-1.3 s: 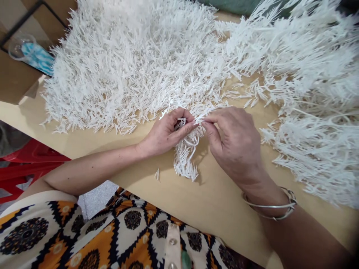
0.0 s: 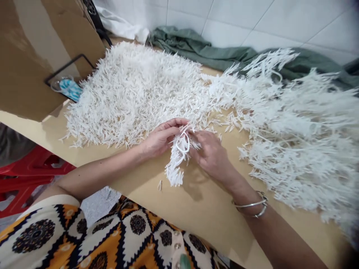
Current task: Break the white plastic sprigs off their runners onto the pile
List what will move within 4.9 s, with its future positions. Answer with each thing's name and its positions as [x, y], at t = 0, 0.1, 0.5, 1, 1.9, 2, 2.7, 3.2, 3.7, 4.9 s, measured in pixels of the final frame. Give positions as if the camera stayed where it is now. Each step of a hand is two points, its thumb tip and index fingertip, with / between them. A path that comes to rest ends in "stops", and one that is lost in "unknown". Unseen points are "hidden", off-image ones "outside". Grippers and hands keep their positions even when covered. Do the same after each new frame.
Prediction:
white plastic runner with sprigs: [179, 153] [189, 145] [293, 79] [273, 90] [260, 78] [263, 80] [243, 112] [247, 111] [238, 108] [225, 109]
left hand: [184, 131]/[186, 124] [191, 124]/[195, 117] [261, 116]/[294, 53] [258, 42]/[260, 62] [268, 20]/[264, 45] [265, 22]/[262, 45] [245, 103]/[282, 79] [250, 82]/[245, 90] [257, 94]/[232, 104] [234, 94]/[221, 105]
right hand: [187, 149]/[188, 132] [199, 140]/[198, 130] [307, 80]/[307, 87] [317, 108]/[301, 97] [290, 78]/[313, 59] [279, 83]/[282, 74] [256, 92]/[251, 90] [288, 79]/[273, 72] [263, 92]/[274, 100] [249, 80]/[251, 84]

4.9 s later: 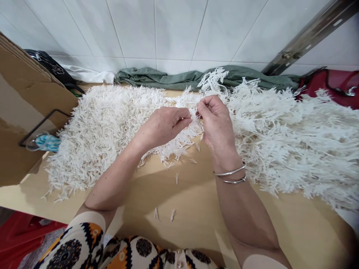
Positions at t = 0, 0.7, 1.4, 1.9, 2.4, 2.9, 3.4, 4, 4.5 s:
white plastic runner with sprigs: [188, 131] [167, 163] [167, 182] [167, 187] [166, 185] [167, 183] [166, 183] [163, 188] [165, 190]
left hand: [188, 120]/[182, 130] [174, 146]/[164, 155] [170, 160]/[167, 163] [172, 166]/[169, 169] [171, 164]/[170, 166] [171, 161]/[170, 166] [170, 163]/[166, 168] [170, 163]/[169, 166] [175, 166]/[168, 169]
right hand: [197, 105]/[199, 108] [189, 114]/[191, 118] [181, 150]/[179, 151] [189, 143]/[185, 141] [179, 151]/[181, 156] [179, 145]/[180, 152] [186, 144]/[182, 143] [175, 165]/[162, 159] [169, 165]/[167, 162]

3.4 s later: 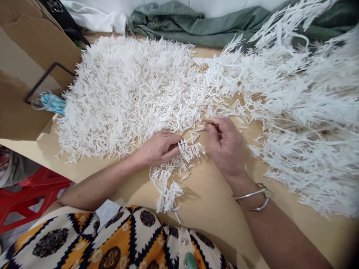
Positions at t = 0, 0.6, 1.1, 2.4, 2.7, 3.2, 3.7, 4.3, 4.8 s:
white plastic runner with sprigs: [174, 168] [169, 173] [171, 175] [170, 174] [173, 183] [180, 171] [178, 168] [179, 179] [181, 168]
left hand: [183, 146]/[176, 151] [183, 147]/[181, 150] [189, 151]/[179, 153] [179, 146]/[173, 151] [180, 155]/[172, 160] [189, 145]/[184, 149] [191, 145]/[184, 147] [190, 152]/[181, 156] [187, 140]/[182, 142]
right hand: [210, 126]/[204, 124] [188, 150]/[174, 141] [181, 149]/[180, 145] [192, 135]/[185, 138] [201, 129]/[196, 131] [217, 125]/[208, 120] [193, 138]/[190, 131] [228, 117]/[222, 116] [190, 140]/[192, 137]

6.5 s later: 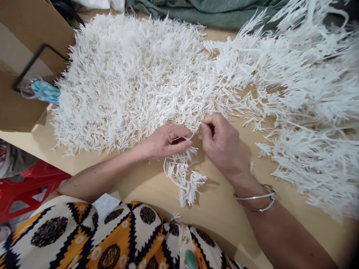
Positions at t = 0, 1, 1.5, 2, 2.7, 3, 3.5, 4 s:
white plastic runner with sprigs: [184, 166] [189, 158] [184, 160] [176, 144] [187, 148] [193, 151] [193, 153] [192, 159]
left hand: [195, 142]/[182, 146] [191, 130]/[183, 137] [193, 131]/[190, 130] [183, 113]/[178, 119] [187, 120]/[184, 121] [195, 133]/[191, 130] [195, 133]/[183, 137] [196, 136]/[179, 140]
right hand: [202, 127]/[202, 131] [220, 119]/[210, 112] [189, 138]/[189, 138] [174, 157]/[178, 166] [190, 133]/[189, 130] [201, 126]/[203, 128] [200, 129]/[197, 127] [218, 119]/[211, 115]

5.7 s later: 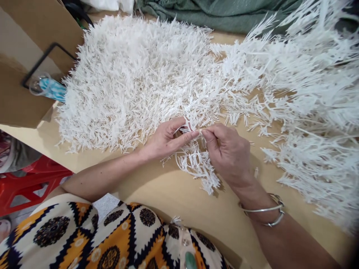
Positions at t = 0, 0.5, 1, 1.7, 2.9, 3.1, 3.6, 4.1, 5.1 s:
white plastic runner with sprigs: [197, 157] [198, 153] [197, 151] [196, 146] [197, 157] [196, 157] [199, 164] stops
left hand: [199, 134]/[191, 136] [192, 125]/[188, 130] [195, 134]/[197, 130] [190, 123]/[191, 121] [203, 139]/[192, 132] [200, 134]/[191, 131] [199, 138]/[195, 132] [198, 135]/[190, 132] [198, 128]/[190, 129]
right hand: [201, 132]/[203, 140] [229, 118]/[232, 105] [202, 135]/[198, 128] [222, 124]/[217, 114] [195, 138]/[205, 128] [200, 140]/[203, 128] [201, 135]/[208, 124] [194, 138]/[207, 124] [211, 122]/[215, 122]

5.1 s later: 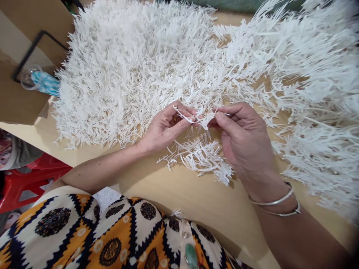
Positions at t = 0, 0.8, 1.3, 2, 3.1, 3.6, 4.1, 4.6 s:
left hand: [198, 120]/[190, 122] [202, 127]/[200, 123] [199, 122]/[193, 123] [200, 121]/[191, 124] [201, 120]/[191, 123] [200, 119]/[189, 123] [203, 124]/[189, 126] [203, 130]/[196, 125]
right hand: [213, 114]/[217, 114] [214, 119]/[210, 112] [198, 127]/[206, 116] [229, 112]/[229, 112] [207, 118]/[209, 119] [222, 114]/[222, 102] [203, 126]/[205, 120] [206, 123]/[200, 119]

